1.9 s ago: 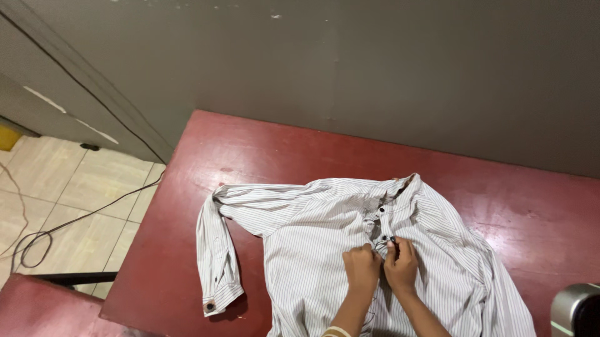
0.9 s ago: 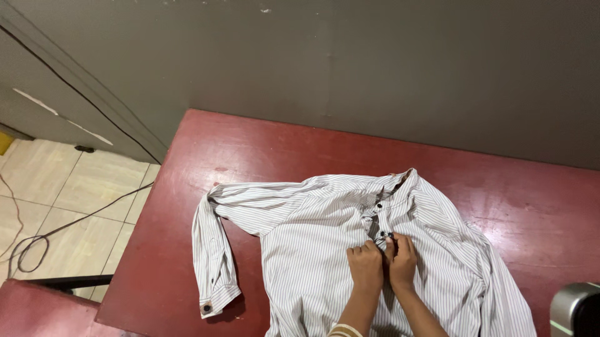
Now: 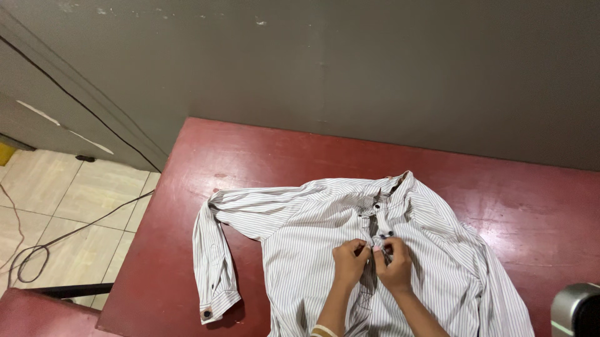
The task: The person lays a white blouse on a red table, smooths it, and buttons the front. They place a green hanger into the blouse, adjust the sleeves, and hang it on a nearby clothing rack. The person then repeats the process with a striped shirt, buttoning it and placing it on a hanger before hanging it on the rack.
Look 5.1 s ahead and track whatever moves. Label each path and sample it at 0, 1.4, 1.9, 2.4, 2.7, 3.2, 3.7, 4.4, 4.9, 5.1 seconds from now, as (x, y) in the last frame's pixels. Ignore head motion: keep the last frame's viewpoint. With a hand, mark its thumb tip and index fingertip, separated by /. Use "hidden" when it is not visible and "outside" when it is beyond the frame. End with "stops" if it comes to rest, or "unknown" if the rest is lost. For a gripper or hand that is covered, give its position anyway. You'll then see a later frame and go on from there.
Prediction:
white striped shirt: (373, 268) (373, 269) (377, 271) (378, 269) (379, 268) (383, 267) (378, 275) (433, 242) stops
left hand: (367, 247)/(365, 243) (373, 246)/(367, 244) (376, 250)/(369, 246) (373, 247)/(370, 242) (368, 243)/(364, 242) (383, 267)/(371, 248) (332, 248)/(318, 226) (347, 250)/(332, 228) (454, 294)/(458, 265) (498, 336)/(509, 307)
right hand: (377, 247)/(384, 243) (378, 245)/(380, 244) (379, 247)/(381, 247) (382, 245)/(381, 242) (388, 244)/(388, 242) (386, 252)/(395, 237) (425, 249)/(436, 229) (479, 278)/(480, 264) outside outside

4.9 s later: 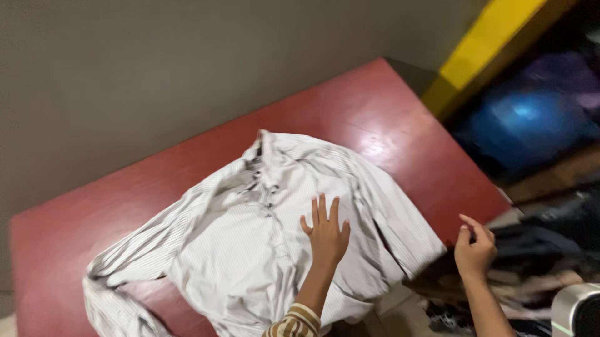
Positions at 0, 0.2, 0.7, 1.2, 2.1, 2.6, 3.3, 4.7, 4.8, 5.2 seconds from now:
green plastic hanger: hidden hidden hidden outside outside outside outside outside outside (534, 291)
left hand: (347, 222)/(336, 199) (388, 230)/(382, 205) (477, 275)/(487, 246) outside outside outside outside outside outside/(583, 328) (480, 264)/(476, 259)
right hand: (465, 226)/(463, 216) (517, 262)/(514, 254) outside outside outside outside outside outside outside (572, 327)/(578, 323)

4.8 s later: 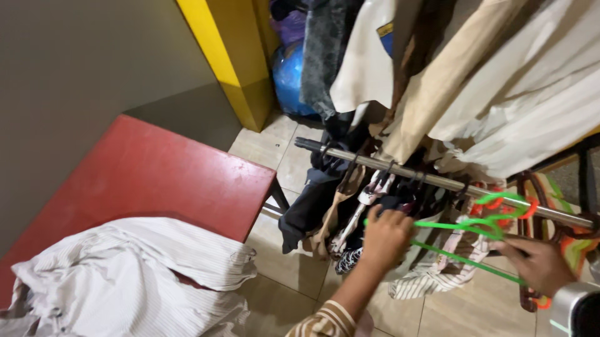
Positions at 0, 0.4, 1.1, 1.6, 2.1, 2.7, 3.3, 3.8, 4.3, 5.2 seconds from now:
white striped shirt: (117, 286) (117, 286) (117, 286) (117, 286) (157, 285) (139, 288) (147, 285) (164, 273) (148, 276) (136, 273)
green plastic hanger: (473, 239) (378, 209) (243, 229) (157, 255) (168, 190) (122, 223) (67, 255) (56, 258) (61, 243) (73, 215)
left hand: (414, 229)/(411, 219) (331, 214)/(326, 212) (203, 259)/(192, 257) (116, 311)/(97, 312) (111, 277)/(109, 274) (122, 271)/(106, 260) (51, 291)/(48, 292) (40, 296)/(31, 294) (48, 275)/(42, 274) (25, 286)/(1, 287)
right hand: (498, 248)/(494, 240) (417, 218)/(423, 210) (278, 213)/(280, 205) (182, 231)/(176, 226) (186, 180)/(181, 172) (134, 211)/(129, 205) (86, 241)/(83, 230) (157, 199)/(158, 194) (128, 235)/(131, 230) (114, 192)/(114, 189)

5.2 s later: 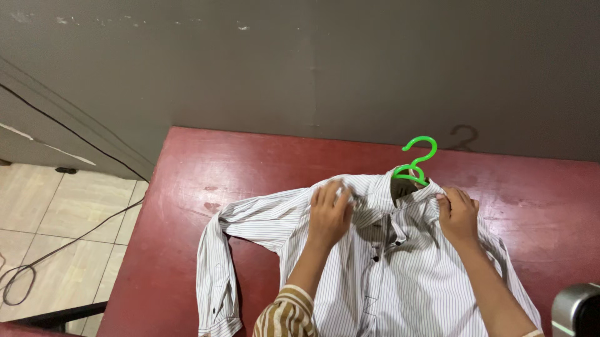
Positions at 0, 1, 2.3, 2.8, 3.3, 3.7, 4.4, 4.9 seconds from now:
white striped shirt: (384, 267) (380, 262) (374, 255) stops
green plastic hanger: (407, 182) (395, 170) (385, 156) stops
left hand: (355, 203)/(349, 188) (313, 183)/(313, 176) (358, 241)/(359, 238) (358, 241)/(358, 237) (357, 240)/(359, 236) (368, 241)/(365, 237) (368, 241)/(364, 236) (366, 238)/(364, 232)
right hand: (439, 195)/(440, 191) (430, 180)/(433, 174) (369, 242)/(371, 238) (369, 243)/(371, 238) (371, 241)/(371, 236) (377, 242)/(377, 234) (373, 240)/(374, 236) (372, 241)/(372, 237)

